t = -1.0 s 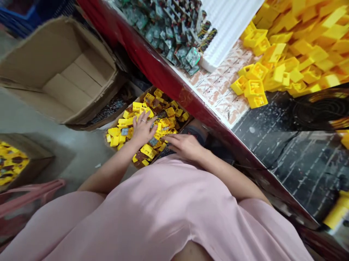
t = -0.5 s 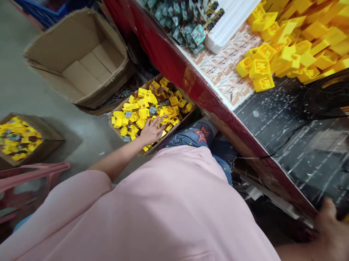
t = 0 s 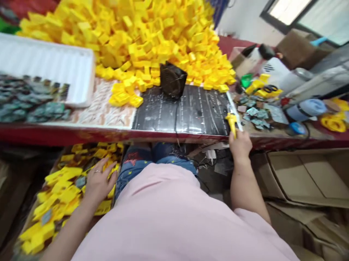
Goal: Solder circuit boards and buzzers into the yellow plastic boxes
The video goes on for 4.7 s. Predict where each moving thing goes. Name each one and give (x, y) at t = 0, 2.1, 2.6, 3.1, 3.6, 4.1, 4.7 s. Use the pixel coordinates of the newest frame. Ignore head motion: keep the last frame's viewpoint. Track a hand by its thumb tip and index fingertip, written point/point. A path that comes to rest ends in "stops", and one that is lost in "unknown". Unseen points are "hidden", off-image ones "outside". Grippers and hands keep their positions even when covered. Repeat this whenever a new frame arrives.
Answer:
yellow soldering gun: hidden (229, 120) (220, 112) (193, 86) (140, 87) (155, 101) (130, 102)
yellow plastic box: hidden hidden hidden hidden (120, 107) (117, 112) (129, 124)
yellow plastic box: hidden hidden hidden (137, 103) (117, 102) (123, 108) (123, 108)
yellow plastic box: hidden hidden hidden hidden (138, 102) (153, 116) hidden
left hand: (116, 170)/(117, 164) (229, 124)/(236, 129) (219, 120)/(223, 113) (124, 108)/(126, 97) (122, 109)/(124, 101) (122, 118)/(117, 104) (113, 123)/(128, 113)

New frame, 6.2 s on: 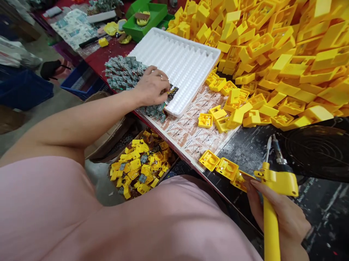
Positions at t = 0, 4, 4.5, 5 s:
left hand: (167, 94)/(167, 94) (161, 111)/(166, 115) (161, 110)/(160, 111) (163, 102)/(159, 101)

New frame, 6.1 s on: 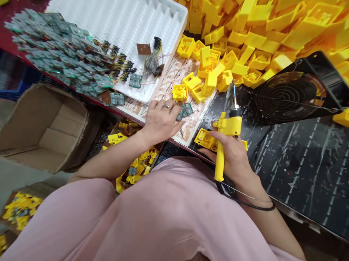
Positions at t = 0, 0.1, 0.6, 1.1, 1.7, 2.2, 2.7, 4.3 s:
yellow soldering gun: (228, 128) (230, 129) (217, 129) (291, 167) (254, 165) (243, 162) (233, 167) (241, 159)
green circuit board with buzzer: (179, 114) (177, 117) (165, 131) hidden hidden hidden hidden hidden
left hand: (183, 120)/(175, 112) (173, 113)/(171, 109) (164, 138)/(164, 135) (180, 129)/(179, 132) (182, 132)/(182, 135) (180, 131)/(180, 132) (189, 133)/(188, 134) (187, 130)/(189, 131)
right hand: (204, 146)/(207, 133) (206, 145)/(209, 132) (192, 155)/(197, 137) (301, 190)/(302, 151) (258, 172)/(278, 164) (242, 168)/(265, 161) (231, 177)/(247, 176) (238, 168)/(256, 159)

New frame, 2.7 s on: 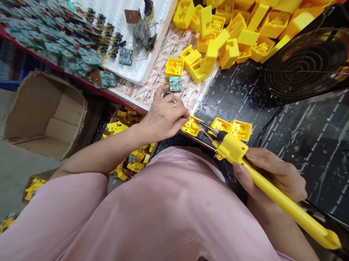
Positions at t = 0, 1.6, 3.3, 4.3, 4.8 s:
yellow soldering gun: (233, 150) (243, 141) (262, 122) (295, 148) (237, 138)
yellow plastic box: (220, 128) (220, 128) (220, 128) (203, 116) (203, 116)
left hand: (186, 116)/(186, 118) (185, 112)/(187, 114) (184, 114)/(181, 113) (197, 105)/(195, 108) (198, 104)/(193, 108)
right hand: (230, 161)/(248, 157) (239, 152)/(261, 138) (230, 141)/(233, 133) (283, 165)/(329, 137) (229, 148)/(247, 153)

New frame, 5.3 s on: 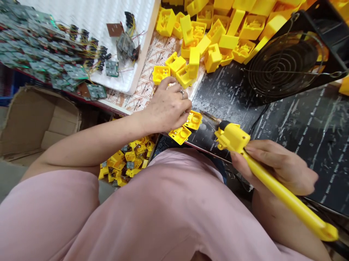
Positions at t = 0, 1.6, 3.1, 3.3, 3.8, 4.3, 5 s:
yellow soldering gun: (234, 139) hidden (221, 146) (225, 146) (245, 144) (279, 120) (222, 79)
yellow plastic box: (234, 131) (234, 131) (234, 131) (234, 131) (234, 131) (234, 131) (199, 103)
left hand: (186, 111)/(185, 115) (166, 101)/(166, 100) (186, 118)/(178, 122) (186, 118)/(178, 123) (186, 118)/(178, 122) (188, 119)/(178, 123) (163, 86)/(157, 84)

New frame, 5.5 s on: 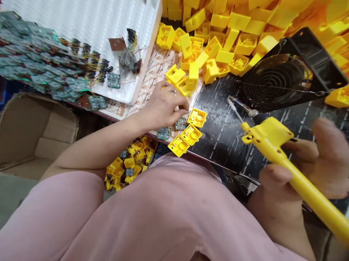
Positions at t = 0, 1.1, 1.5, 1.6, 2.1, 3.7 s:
yellow soldering gun: (271, 139) (234, 138) (230, 136) (228, 136) (240, 137) (227, 143)
left hand: (184, 108)/(184, 110) (190, 110)/(186, 112) (190, 110)/(186, 112) (190, 110)/(186, 112) (190, 110)/(186, 112) (192, 114)/(186, 119)
right hand: (237, 164)/(249, 142) (232, 146)/(242, 148) (226, 144)/(239, 140) (225, 146)/(238, 144) (231, 143)/(241, 145) (225, 152)/(232, 158)

